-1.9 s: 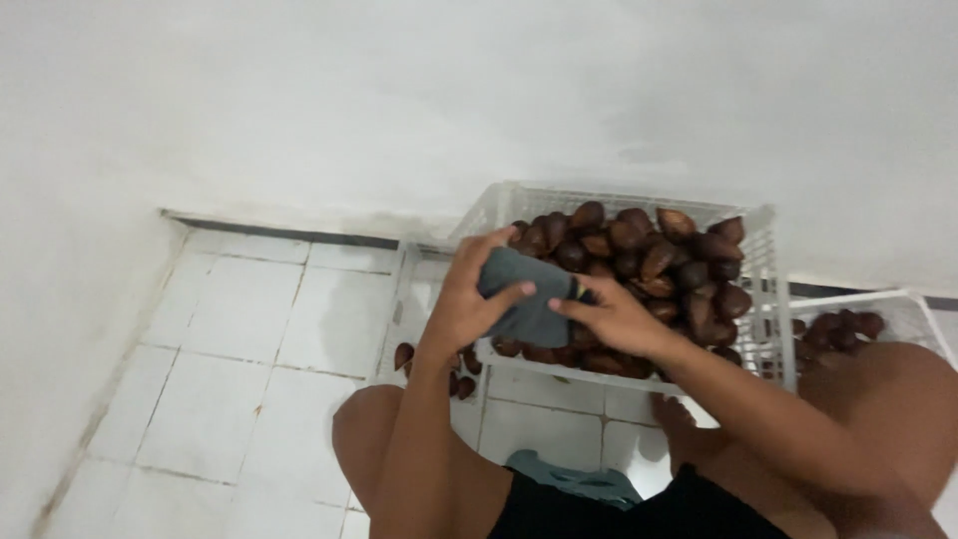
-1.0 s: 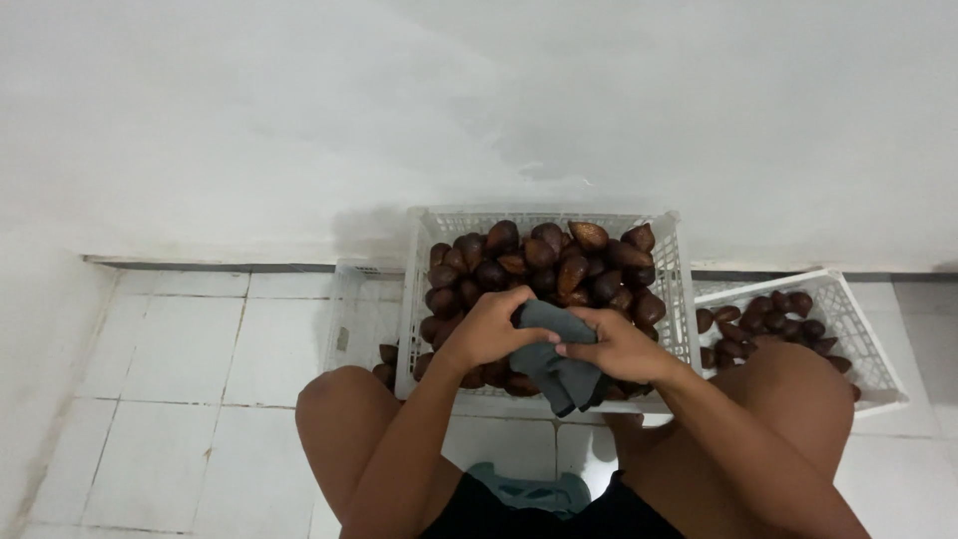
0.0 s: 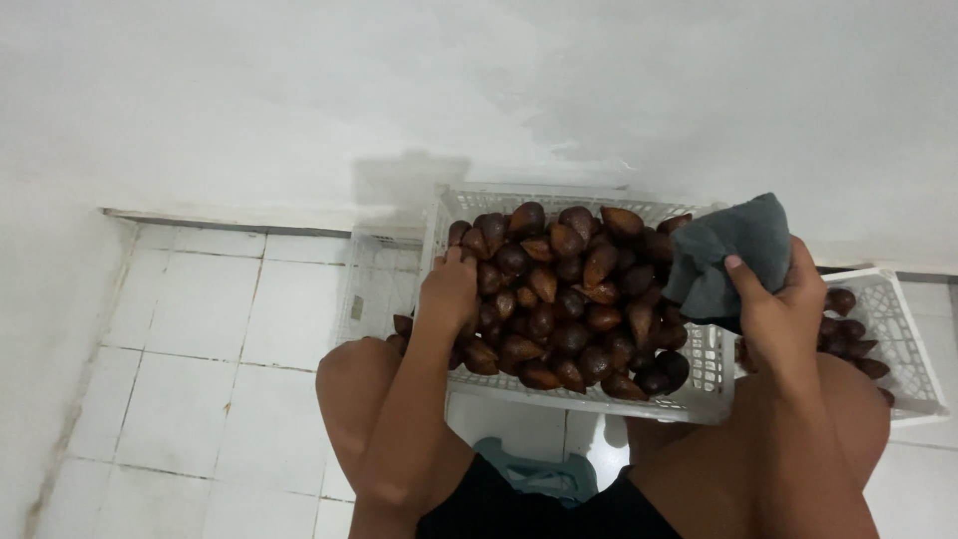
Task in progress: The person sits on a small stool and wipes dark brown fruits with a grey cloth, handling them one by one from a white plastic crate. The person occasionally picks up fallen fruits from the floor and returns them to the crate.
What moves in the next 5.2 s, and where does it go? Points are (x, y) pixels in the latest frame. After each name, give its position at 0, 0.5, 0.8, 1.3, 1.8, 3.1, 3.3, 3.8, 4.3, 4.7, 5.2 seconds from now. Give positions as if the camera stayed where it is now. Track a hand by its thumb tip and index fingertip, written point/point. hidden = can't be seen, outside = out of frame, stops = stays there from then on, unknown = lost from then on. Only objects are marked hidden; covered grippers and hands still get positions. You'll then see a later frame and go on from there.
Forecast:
grey cloth: (728, 258) (728, 256) (712, 253) (599, 290) (616, 313) (635, 294) (659, 286) (623, 301) (615, 322) (636, 282) (625, 302)
dark brown fruit: hidden hidden (530, 267) (558, 286) (612, 306) (613, 294) (593, 287) (600, 311) (618, 309) (578, 276) (583, 298)
left hand: (463, 296)/(468, 274) (466, 290)/(471, 289) (527, 284)/(538, 252) (580, 304)/(580, 268) (605, 317)/(614, 304) (603, 316)/(592, 274) (579, 289)/(587, 275) (610, 325)/(611, 294) (613, 331)/(614, 286) (572, 284)/(576, 247) (604, 322)/(604, 282)
right hand: (737, 256)/(748, 243) (736, 256)/(748, 241) (709, 267)/(750, 230) (570, 333)/(579, 271) (637, 270)/(608, 278) (672, 254)/(637, 262) (663, 314)/(664, 247) (637, 286)/(619, 263) (631, 264)/(591, 290) (663, 267)/(652, 235) (606, 367)/(607, 302)

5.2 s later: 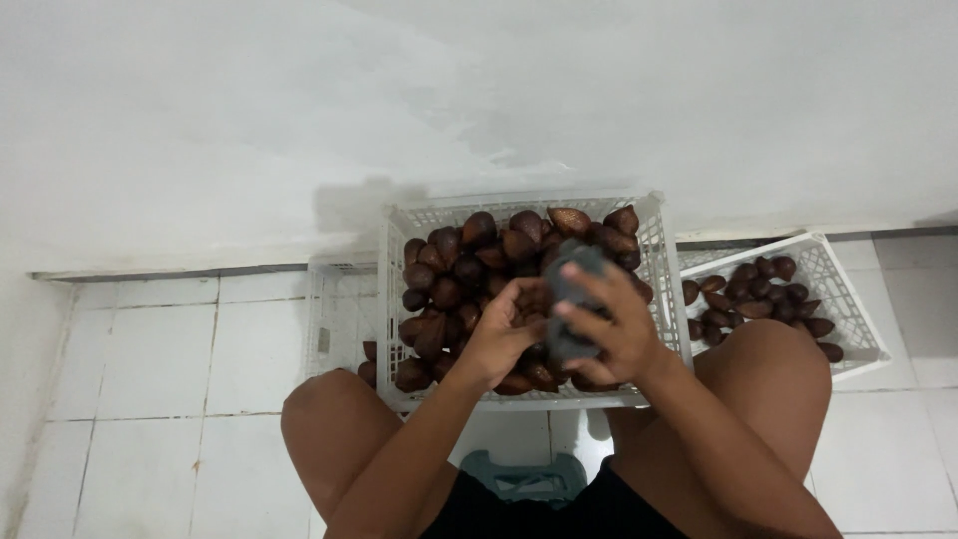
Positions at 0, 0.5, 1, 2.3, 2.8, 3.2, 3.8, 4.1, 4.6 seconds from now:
grey cloth: (573, 302) (568, 295) (592, 275) (604, 278) (557, 290) (565, 290) (553, 304) (577, 287) (583, 296)
dark brown fruit: (536, 302) (553, 310) (552, 297) (545, 290) (529, 288) (527, 288) (518, 301) (564, 306) (569, 322)
left hand: (559, 323)/(555, 284) (565, 323)/(554, 293) (556, 320)/(540, 276) (548, 307)/(535, 266) (530, 292)/(540, 267) (534, 303)/(535, 277) (537, 305)/(537, 280) (567, 325)/(560, 286) (572, 322)/(566, 309)
right hand: (564, 368)/(556, 305) (570, 267)/(560, 277) (618, 234)/(596, 241) (640, 241)/(617, 264) (550, 343)/(544, 281) (540, 316)/(555, 259) (554, 369)/(535, 299) (607, 266)/(580, 258) (584, 260)/(570, 272)

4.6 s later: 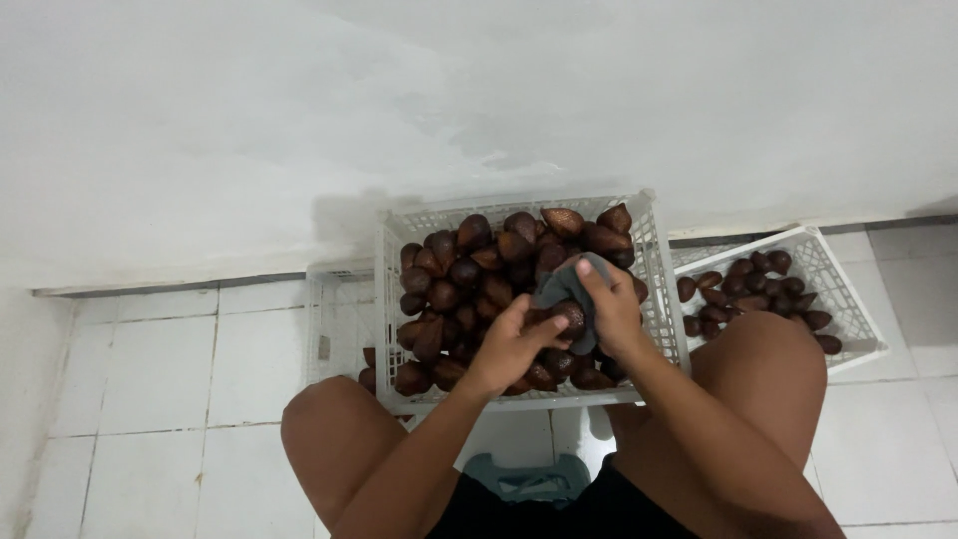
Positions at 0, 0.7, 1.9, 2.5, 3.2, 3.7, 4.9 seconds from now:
grey cloth: (575, 292) (587, 288) (567, 291) (605, 274) (613, 274) (589, 293) (574, 277)
dark brown fruit: (563, 319) (544, 307) (560, 323) (561, 312) (565, 315) (557, 327) (530, 291)
left hand: (565, 318)/(559, 306) (557, 314)/(549, 299) (554, 307)/(557, 326) (556, 313)/(554, 311) (564, 324)/(552, 310) (576, 340)/(562, 324) (549, 307)/(527, 277)
right hand: (574, 256)/(562, 269) (583, 324)/(573, 277) (590, 253)/(563, 281) (643, 233)/(614, 233) (633, 271)/(608, 248) (573, 281)/(575, 284) (580, 255)/(584, 243)

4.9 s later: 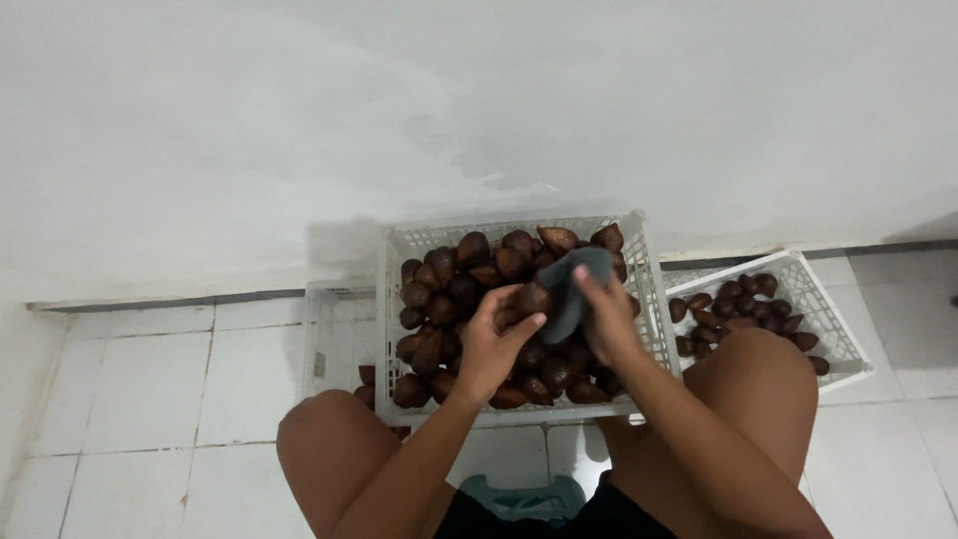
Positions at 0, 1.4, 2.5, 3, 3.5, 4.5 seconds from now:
grey cloth: (570, 289) (371, 476) (388, 388) (255, 430) (334, 383) (575, 302)
left hand: (547, 316)/(525, 288) (231, 358)/(212, 343) (220, 386)/(206, 363) (248, 403)/(229, 369) (308, 334)/(277, 325) (499, 284)/(483, 281)
right hand: (576, 267)/(579, 257) (336, 500)/(360, 445) (371, 403)/(404, 381) (246, 412)/(258, 391) (365, 401)/(348, 347) (588, 296)/(591, 268)

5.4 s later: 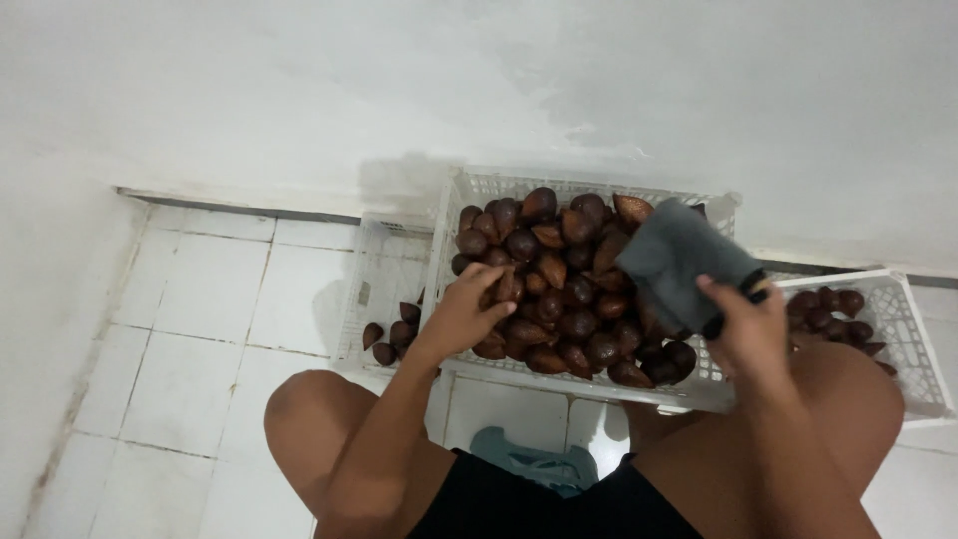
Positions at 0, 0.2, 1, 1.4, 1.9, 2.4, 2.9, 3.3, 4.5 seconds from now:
grey cloth: (684, 269) (609, 285) (607, 301) (612, 289) (583, 308) (604, 311) (612, 305) (633, 277) (602, 297)
dark brown fruit: (503, 287) (529, 291) (555, 299) (572, 285) (553, 316) (572, 324) (576, 316) (578, 310) (565, 306)
left hand: (514, 303)/(512, 268) (539, 307)/(534, 280) (554, 307)/(559, 273) (554, 294)/(562, 275) (574, 325)/(580, 306) (595, 340)/(592, 317) (590, 334)/(578, 292) (578, 325)/(569, 298) (575, 321)/(570, 296)
right hand: (702, 276)/(713, 260) (605, 318)/(620, 260) (623, 281)/(618, 276) (614, 283)/(625, 270) (573, 324)/(569, 292) (594, 313)/(598, 293) (606, 291)/(606, 291) (660, 266)/(636, 265) (587, 338)/(600, 284)

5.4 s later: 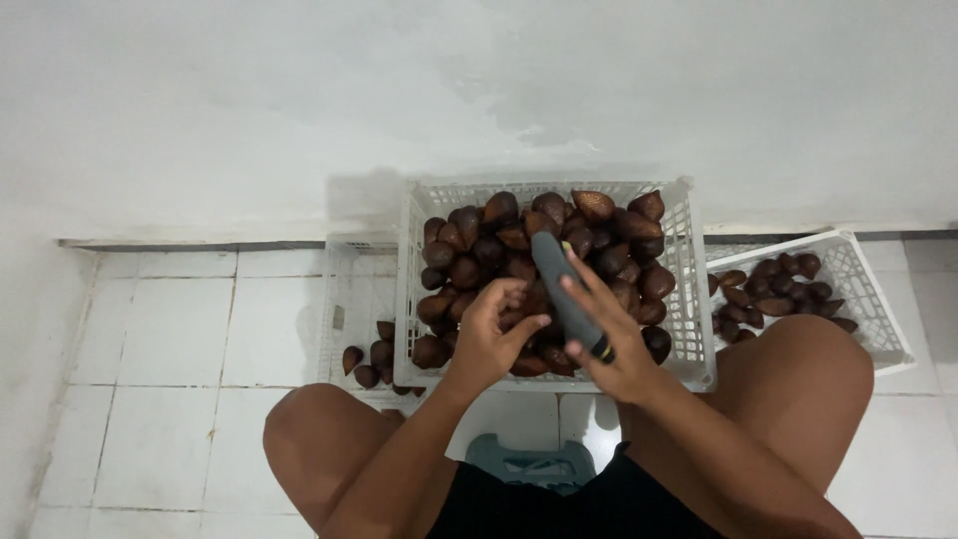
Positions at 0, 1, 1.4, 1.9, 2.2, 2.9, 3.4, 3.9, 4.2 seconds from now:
grey cloth: (569, 293) (559, 318) (582, 308) (558, 321) (566, 307) (588, 298) (562, 315) (603, 281) (599, 294)
dark brown fruit: (530, 301) (527, 321) (562, 323) (517, 306) (537, 316) (546, 303) (513, 299) (529, 287) (528, 282)
left hand: (545, 317)/(524, 295) (549, 329)/(543, 318) (555, 331)/(565, 312) (531, 308)/(530, 292) (541, 321)/(549, 310) (558, 317)/(542, 286) (538, 301)/(530, 288) (540, 301)/(531, 276) (543, 300)/(535, 272)
right hand: (565, 343)/(560, 278) (554, 349)/(548, 295) (585, 298)/(579, 293) (551, 366)/(550, 306) (553, 337)/(554, 280) (569, 292)/(572, 280) (547, 345)/(541, 301) (603, 294)/(612, 248) (583, 317)/(594, 265)

